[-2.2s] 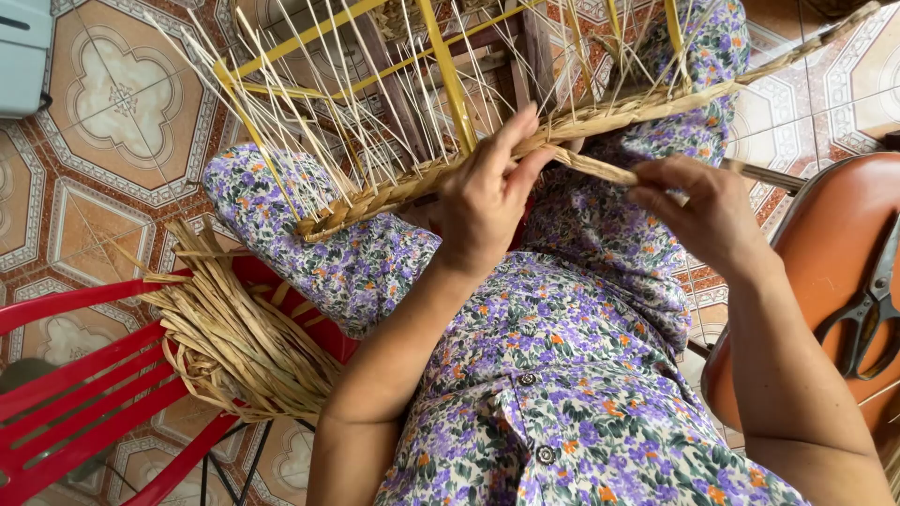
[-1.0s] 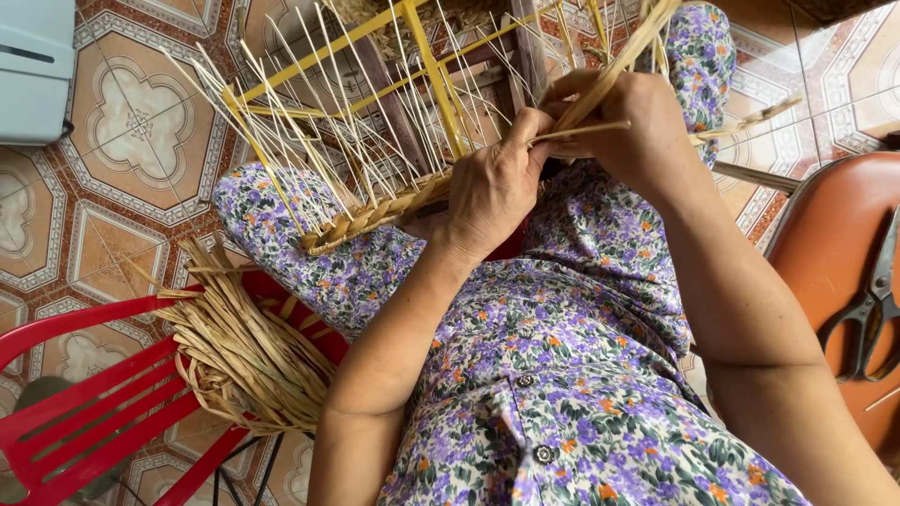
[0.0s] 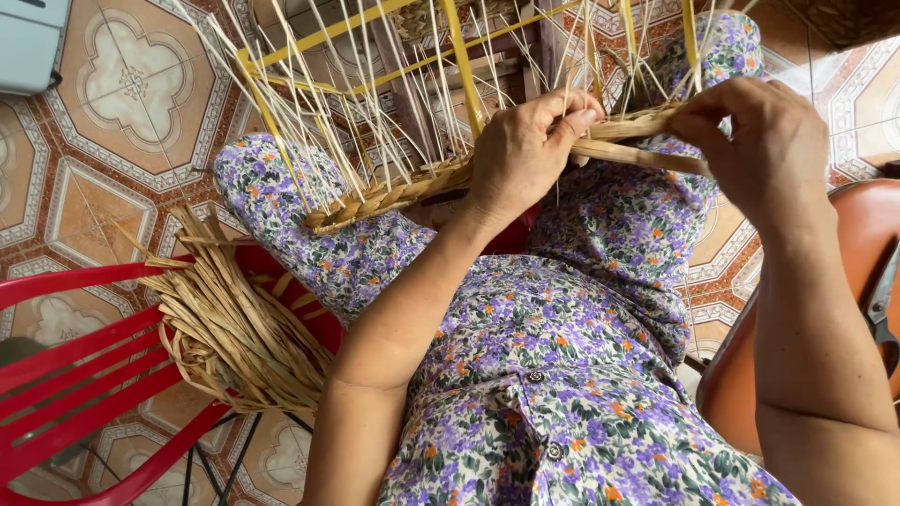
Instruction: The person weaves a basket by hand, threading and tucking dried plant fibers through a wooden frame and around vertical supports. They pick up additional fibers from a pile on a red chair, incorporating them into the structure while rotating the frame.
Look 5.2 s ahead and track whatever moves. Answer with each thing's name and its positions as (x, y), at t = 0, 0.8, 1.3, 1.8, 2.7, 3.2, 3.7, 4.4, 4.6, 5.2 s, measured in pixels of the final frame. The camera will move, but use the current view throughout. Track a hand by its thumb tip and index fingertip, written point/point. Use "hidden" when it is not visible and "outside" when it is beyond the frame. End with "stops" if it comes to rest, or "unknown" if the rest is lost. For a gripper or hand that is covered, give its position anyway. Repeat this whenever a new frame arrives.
yellow-framed unfinished basket: (467, 87) (509, 122) (519, 117) (475, 108) (475, 108) (475, 108) (470, 121) (469, 128) (467, 127) (462, 120)
long dried fiber strands: hidden hidden (231, 292) (214, 280) (534, 219) (618, 211) (681, 206) (781, 197) (777, 179) (763, 151)
left hand: (592, 115)/(598, 114) (246, 272)/(233, 270) (237, 301)/(244, 301) (206, 277)/(217, 273) (504, 249)/(511, 244) (540, 266)/(548, 254) (582, 181)/(580, 160) (571, 192)/(568, 188) (573, 194)/(570, 192) (584, 152)/(572, 138)
right hand: (676, 121)/(695, 115) (759, 153)/(738, 158) (752, 158)/(734, 159) (753, 164)/(740, 157) (558, 205)/(558, 176) (710, 152)/(680, 153) (887, 243)/(879, 211) (607, 175)/(612, 145) (587, 178)/(592, 141) (618, 210)/(637, 204)

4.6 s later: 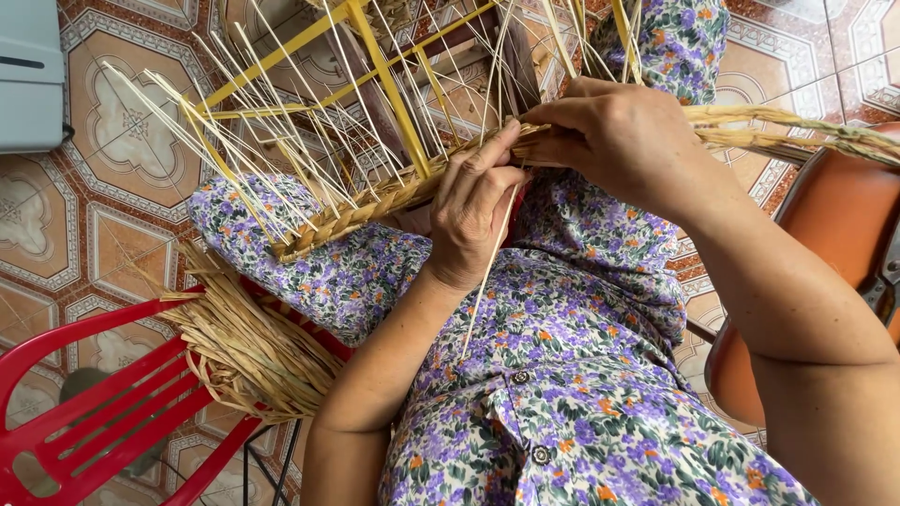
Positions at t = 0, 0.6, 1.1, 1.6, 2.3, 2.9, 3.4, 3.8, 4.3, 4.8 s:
long dried fiber strands: (724, 124) (706, 95) (729, 121) (600, 67) (702, 59) (687, 64) (684, 71) (687, 68) (694, 73) (653, 42)
left hand: (523, 174)/(516, 173) (525, 128)/(509, 117) (533, 132)/(528, 129) (542, 119)/(541, 119) (546, 127)/(545, 122) (565, 125)/(559, 85) (563, 117)/(567, 113) (565, 119)/(566, 114) (579, 153)/(585, 135) (569, 129)/(563, 114)
right hand: (530, 155)/(530, 116) (573, 182)/(592, 172) (572, 136)/(564, 114) (628, 142)/(612, 139) (623, 85)/(629, 83) (682, 139)/(689, 126) (599, 175)/(616, 131) (596, 174)/(608, 173) (672, 123)/(661, 108) (616, 153)/(606, 116)

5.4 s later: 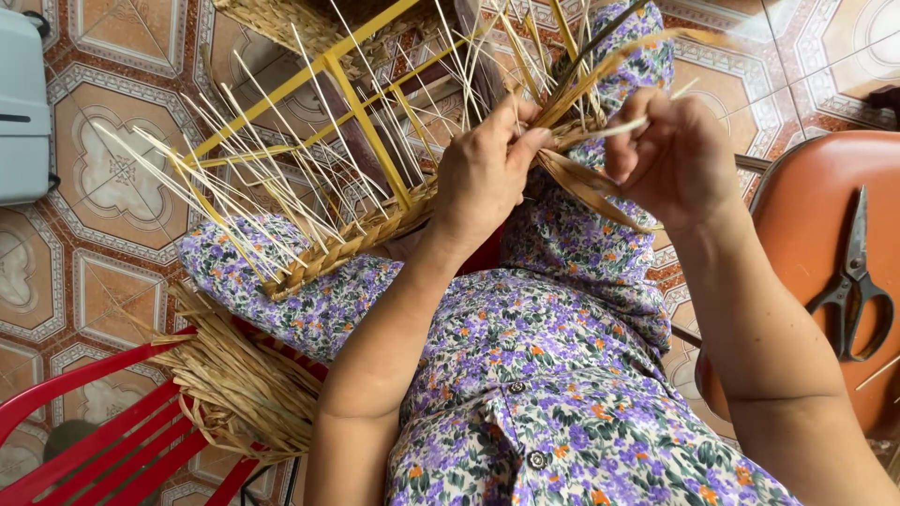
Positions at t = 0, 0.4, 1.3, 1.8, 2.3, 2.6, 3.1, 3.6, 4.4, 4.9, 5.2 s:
left hand: (545, 130)/(538, 122) (561, 135)/(565, 129) (546, 108)/(540, 99) (577, 128)/(558, 124) (582, 103)/(577, 107) (579, 120)/(574, 116) (605, 134)/(603, 113) (597, 152)/(577, 129) (610, 124)/(591, 126) (595, 116)/(576, 126) (587, 115)/(574, 122)
right hand: (658, 102)/(642, 130) (617, 148)/(629, 88) (626, 190)/(622, 165) (584, 138)/(586, 115) (675, 77)/(646, 98) (704, 54)/(760, 5) (625, 124)/(644, 93) (625, 116)/(639, 102) (694, 64)/(704, 69) (575, 85)/(577, 80) (586, 91)/(571, 63)

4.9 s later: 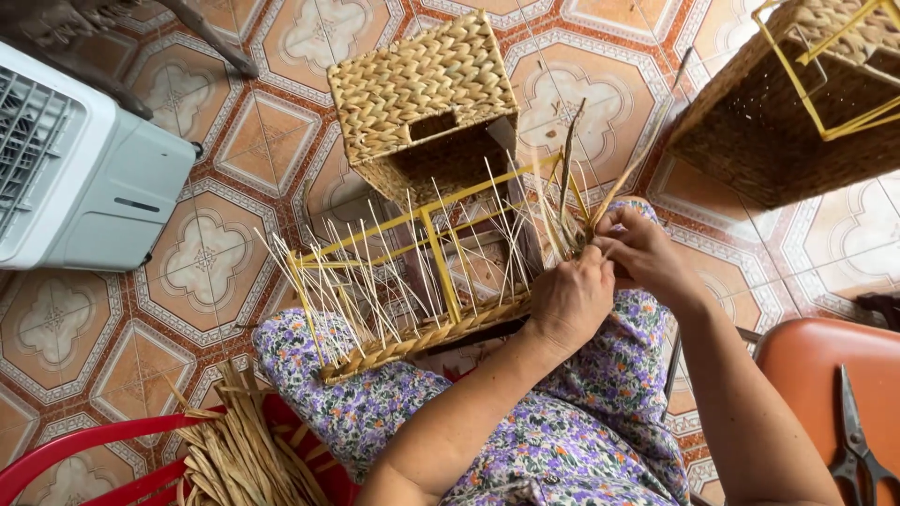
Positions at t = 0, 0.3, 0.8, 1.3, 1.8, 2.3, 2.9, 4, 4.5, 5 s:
yellow-framed unfinished basket: (440, 270) (440, 273) (441, 275) (446, 271) (451, 270) (450, 269) (449, 268) (449, 260) (464, 259) (465, 270)
left hand: (614, 264)/(598, 268) (607, 261)/(595, 265) (592, 271)/(582, 287) (602, 275)/(593, 273) (602, 284)/(603, 269) (594, 277)/(596, 270) (600, 259)/(607, 259) (617, 245)/(613, 237) (367, 203)/(345, 216) (376, 357)/(371, 343)
right hand: (598, 238)/(599, 235) (607, 244)/(596, 223) (602, 252)/(599, 236) (638, 242)/(631, 245) (672, 238)/(664, 244) (743, 248)/(739, 254) (684, 294)/(678, 279) (638, 252)/(636, 234) (671, 225)/(636, 188) (600, 313)/(580, 266)

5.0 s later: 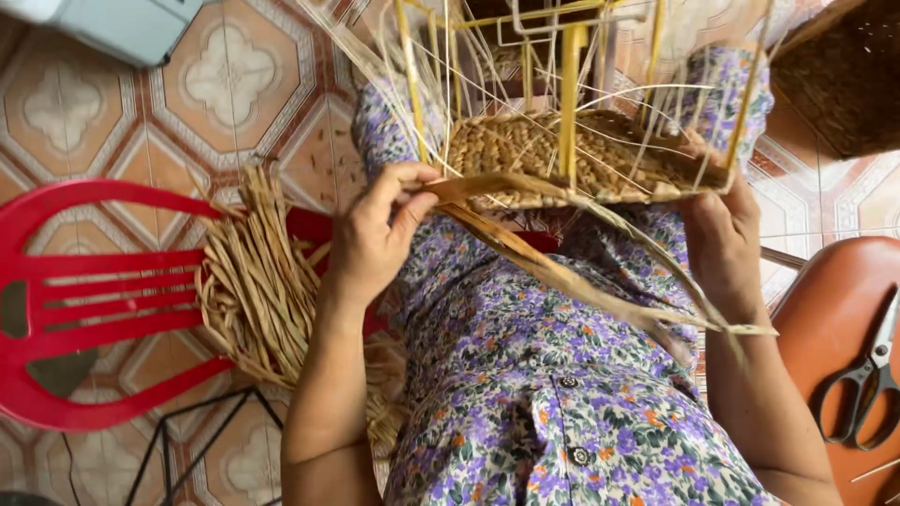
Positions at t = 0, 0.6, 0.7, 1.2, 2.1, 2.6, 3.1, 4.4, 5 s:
yellow-framed unfinished basket: (562, 112) (568, 122) (571, 122) (571, 114) (584, 114) (578, 113) (572, 113) (600, 89) (586, 116)
left hand: (435, 193)/(433, 174) (448, 204)/(438, 188) (451, 200)/(440, 186) (458, 199)/(445, 191) (482, 188)/(466, 188) (480, 190)/(484, 175) (473, 189)/(476, 178) (492, 196)/(487, 190) (488, 198)/(480, 192)
right hand: (708, 195)/(688, 145) (600, 237)/(582, 222) (553, 236)/(534, 210) (513, 215)/(505, 202) (583, 245)/(568, 239) (547, 228)/(565, 217) (593, 241)/(574, 207) (531, 185)/(549, 143) (562, 188)/(575, 174)

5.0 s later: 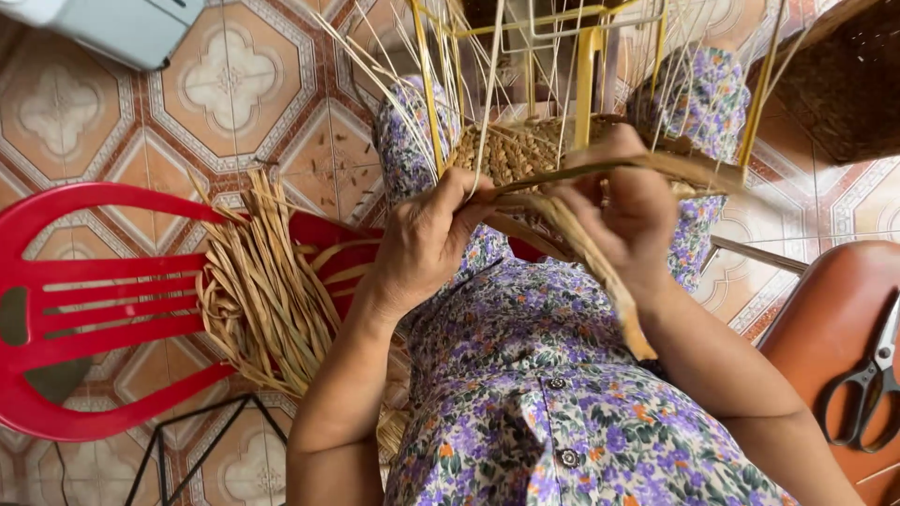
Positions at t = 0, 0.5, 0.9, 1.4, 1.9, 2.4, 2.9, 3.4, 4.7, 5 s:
yellow-framed unfinished basket: (584, 119) (577, 130) (574, 131) (571, 123) (584, 128) (613, 95) (586, 110) (580, 126) stops
left hand: (489, 199)/(481, 192) (505, 210)/(501, 205) (511, 203)/(507, 194) (503, 205)/(480, 194) (518, 220)/(519, 200) (511, 207)/(509, 196) (520, 192)/(520, 182) (485, 200)/(478, 176) (536, 202)/(524, 191) (540, 207)/(528, 195)
right hand: (561, 188)/(573, 175) (597, 198)/(585, 202) (547, 239)/(554, 208) (563, 249)/(577, 228) (569, 223)/(563, 194) (546, 204)/(565, 176) (607, 209)/(590, 208) (556, 208)/(574, 192) (567, 213)/(587, 200) (553, 197)/(566, 160)

